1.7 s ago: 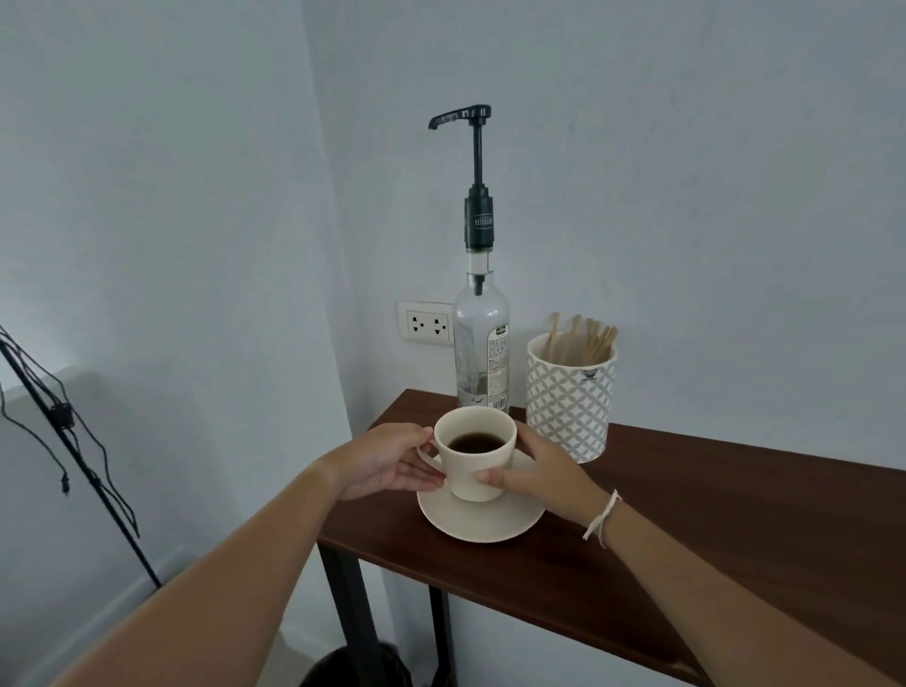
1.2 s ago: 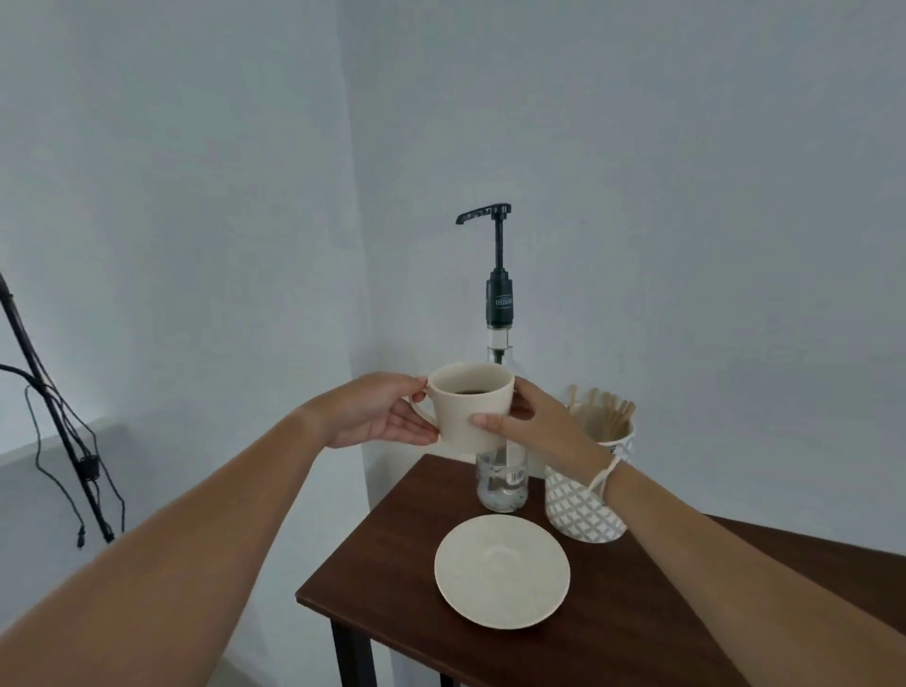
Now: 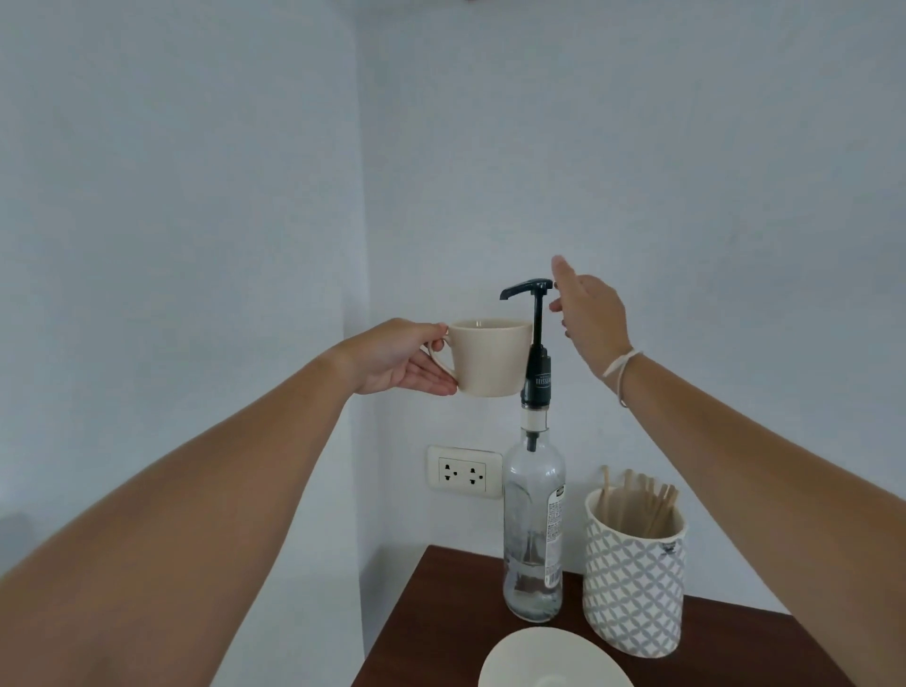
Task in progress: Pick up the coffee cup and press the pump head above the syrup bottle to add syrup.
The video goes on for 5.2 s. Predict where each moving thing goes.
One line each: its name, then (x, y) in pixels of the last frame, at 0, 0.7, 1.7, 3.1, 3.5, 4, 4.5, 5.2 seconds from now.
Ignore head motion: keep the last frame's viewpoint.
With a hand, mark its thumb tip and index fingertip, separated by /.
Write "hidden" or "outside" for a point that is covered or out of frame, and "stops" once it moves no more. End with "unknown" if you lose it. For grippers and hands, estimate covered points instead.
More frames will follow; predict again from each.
black syrup pump head: (529, 288) (520, 291) (518, 297) (520, 306) (519, 297) (519, 298) (518, 306) (517, 319)
right hand: (559, 256)/(557, 310) (522, 286)/(516, 300) (523, 288)/(526, 300) (523, 299)/(522, 315) (518, 292)/(521, 304) (519, 290)/(518, 306) (521, 298)/(522, 310) (524, 311)/(526, 319)

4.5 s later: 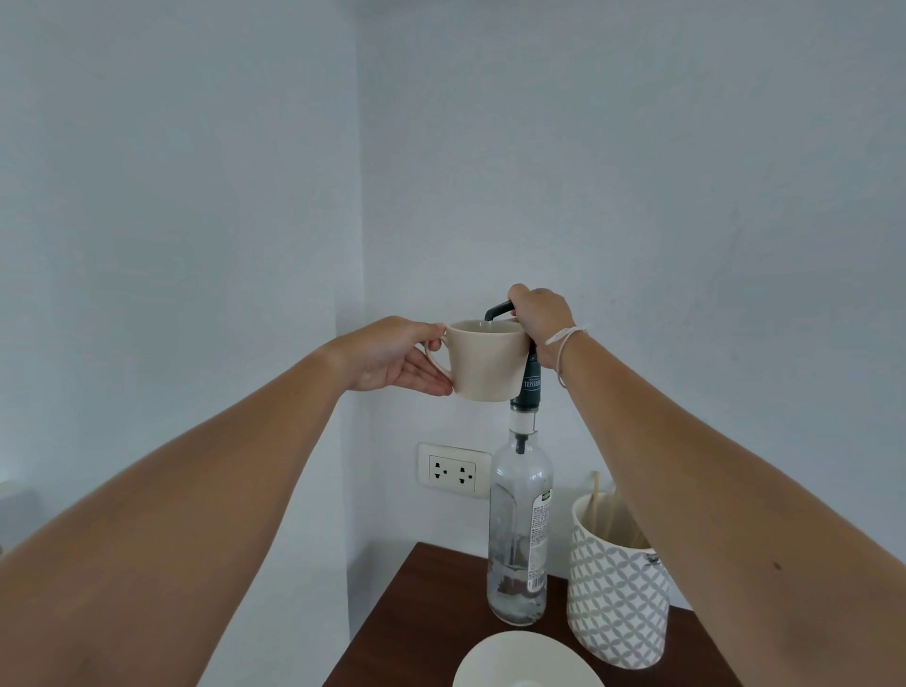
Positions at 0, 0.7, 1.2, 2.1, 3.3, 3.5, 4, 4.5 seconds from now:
cream coffee cup: (487, 361) (483, 371) (487, 362) (489, 360) (487, 362) (491, 356) (490, 375) (498, 471)
black syrup pump head: (510, 306) (508, 319) (512, 300) (509, 301) (515, 289) stops
left hand: (446, 331)/(433, 352) (443, 341)/(432, 365) (445, 332)/(434, 354) (447, 331)/(435, 353) (444, 331)/(433, 354) (448, 326)/(434, 349) (447, 342)/(434, 369) (452, 438)/(441, 467)
right hand: (513, 298)/(514, 310) (516, 311)/(517, 319) (515, 295)/(507, 307) (515, 294)/(514, 303) (511, 281)/(505, 301) (512, 270)/(513, 300) (522, 355)/(503, 356) (515, 490)/(514, 448)

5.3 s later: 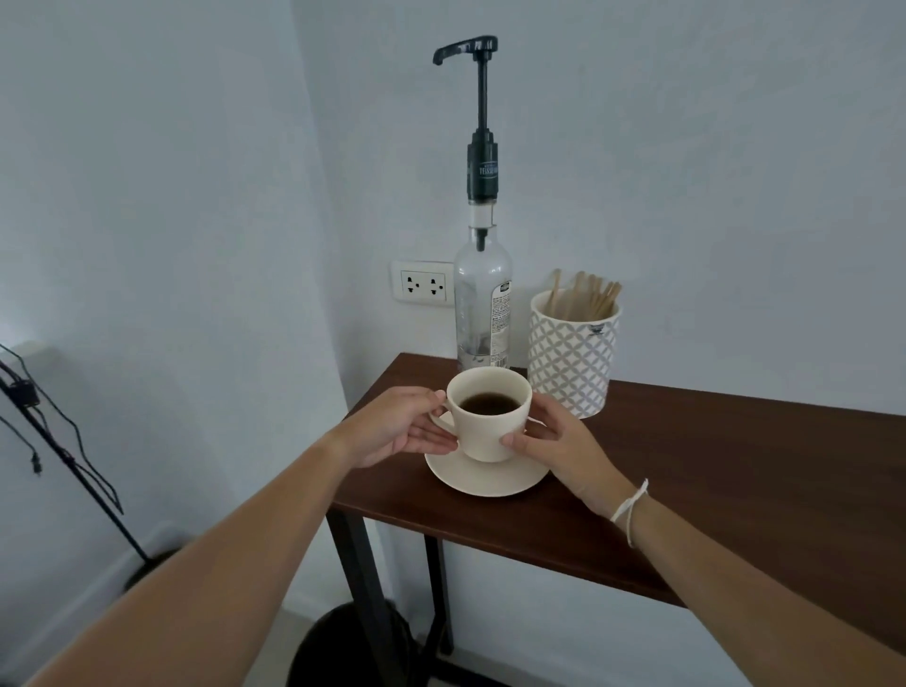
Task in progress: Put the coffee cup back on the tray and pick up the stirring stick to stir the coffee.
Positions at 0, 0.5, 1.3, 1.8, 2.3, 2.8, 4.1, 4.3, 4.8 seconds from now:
wooden stirring stick: hidden hidden hidden hidden (608, 298) (594, 219) (498, 352) (483, 361) (491, 351)
right hand: (501, 441)/(507, 396) (505, 451)/(512, 405) (637, 292)/(629, 292) (600, 276)/(615, 305) (633, 284)/(631, 296) (664, 152)/(654, 156) (493, 297)/(494, 302) (484, 294)/(483, 299) (482, 288)/(482, 296)

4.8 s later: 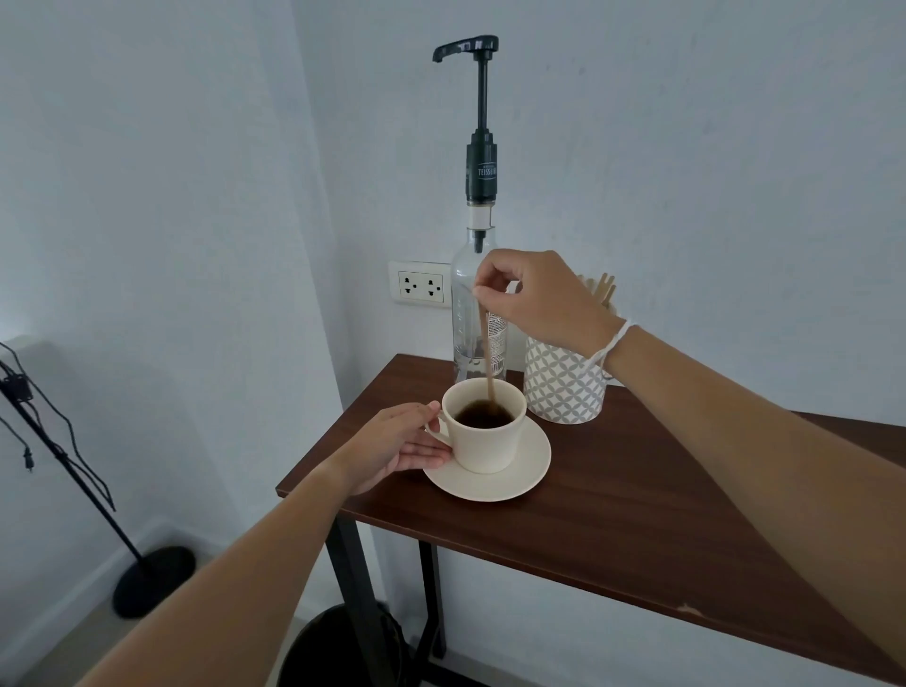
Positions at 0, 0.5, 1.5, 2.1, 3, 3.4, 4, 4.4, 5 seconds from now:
wooden stirring stick: (487, 354) (486, 366) (497, 362) (488, 359) (489, 365) (507, 362) (521, 368) (527, 373) (544, 393)
right hand: (478, 290)/(478, 298) (476, 292)/(476, 299) (486, 297)/(487, 302) (487, 297)/(486, 304) (494, 297)/(493, 302) (538, 292)/(534, 299) (567, 300)/(560, 309) (578, 308)/(573, 320) (617, 351)/(608, 364)

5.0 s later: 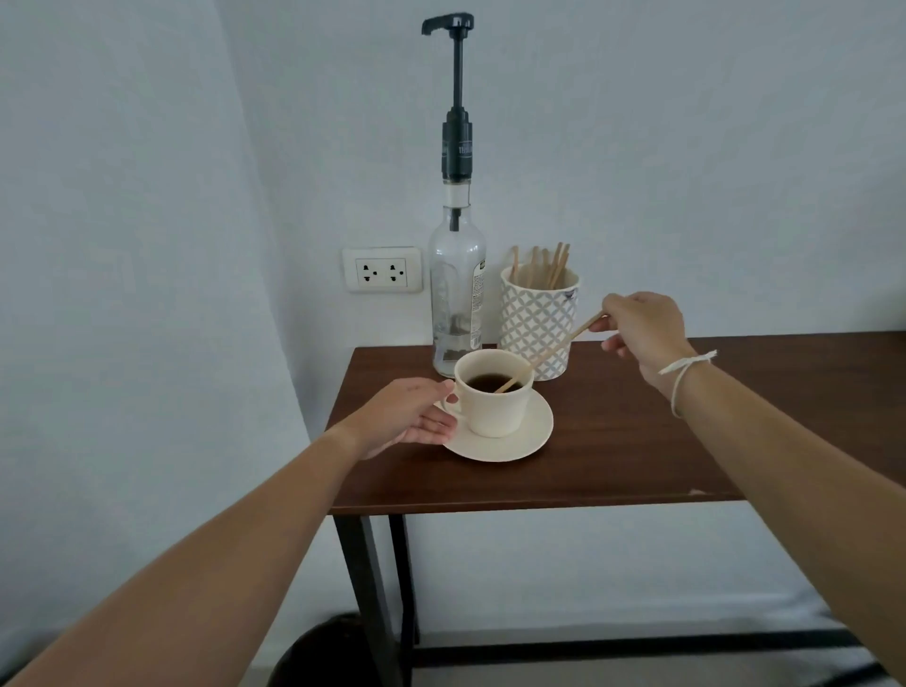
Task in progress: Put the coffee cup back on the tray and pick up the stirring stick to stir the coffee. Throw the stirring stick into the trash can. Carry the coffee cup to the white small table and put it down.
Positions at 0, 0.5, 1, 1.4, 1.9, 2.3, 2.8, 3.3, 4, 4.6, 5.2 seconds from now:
wooden stirring stick: (552, 351) (581, 361) (503, 420) (384, 426) (268, 411) (258, 425) (236, 456) (248, 540) hidden hidden hidden
left hand: (453, 385)/(459, 404) (430, 400)/(433, 408) (318, 434)/(328, 411) (207, 424)/(226, 385) (184, 364)/(207, 315) (191, 360)/(217, 317) (206, 365)/(220, 323) (208, 366)/(224, 326) (207, 365)/(224, 327) (206, 367)/(220, 325) (223, 379)/(237, 322)
right hand: (610, 304)/(608, 315) (648, 352)/(640, 354) (599, 405)/(590, 412) (468, 411)/(467, 406) (331, 393)/(318, 398) (314, 394)/(300, 402) (261, 416)/(266, 425) (270, 494)/(270, 503) (277, 517)/(282, 522) (251, 425)/(265, 426) (329, 378)/(343, 379)

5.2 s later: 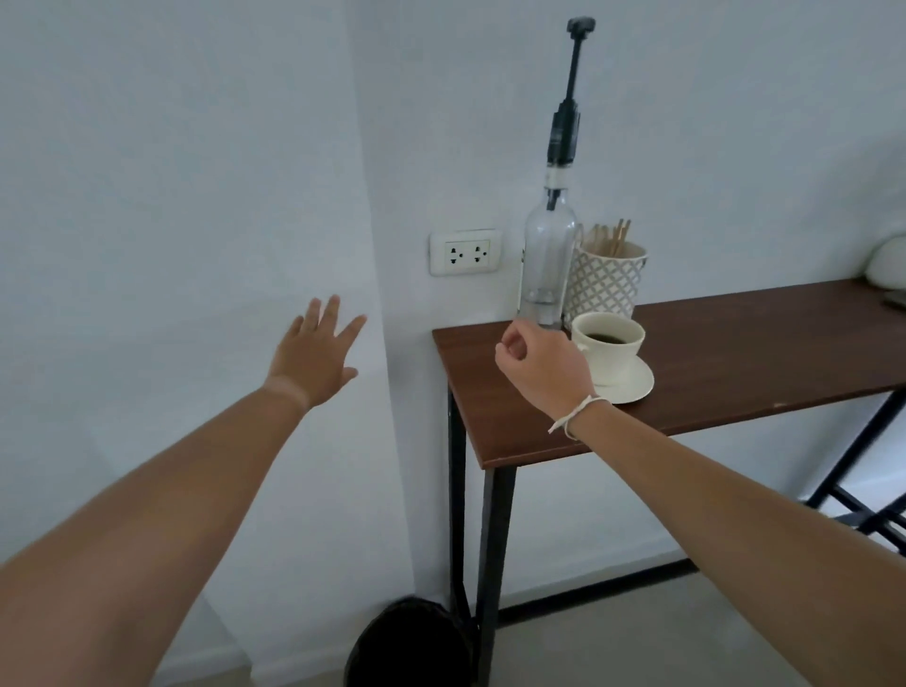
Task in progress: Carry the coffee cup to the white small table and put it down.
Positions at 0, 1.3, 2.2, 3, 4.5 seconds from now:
cream coffee cup: (607, 348) (607, 348) (588, 352) (583, 352) (490, 493)
cream saucer: (603, 377) (603, 377) (596, 378) (592, 378) (513, 534)
left hand: (355, 364)/(360, 308) (547, 362)/(515, 360) (584, 390)/(560, 383) (581, 390)/(545, 379) (481, 591)/(444, 578)
right hand: (500, 343)/(506, 344) (675, 350)/(666, 349) (621, 364)/(608, 362) (619, 363)/(605, 358) (549, 490)/(519, 469)

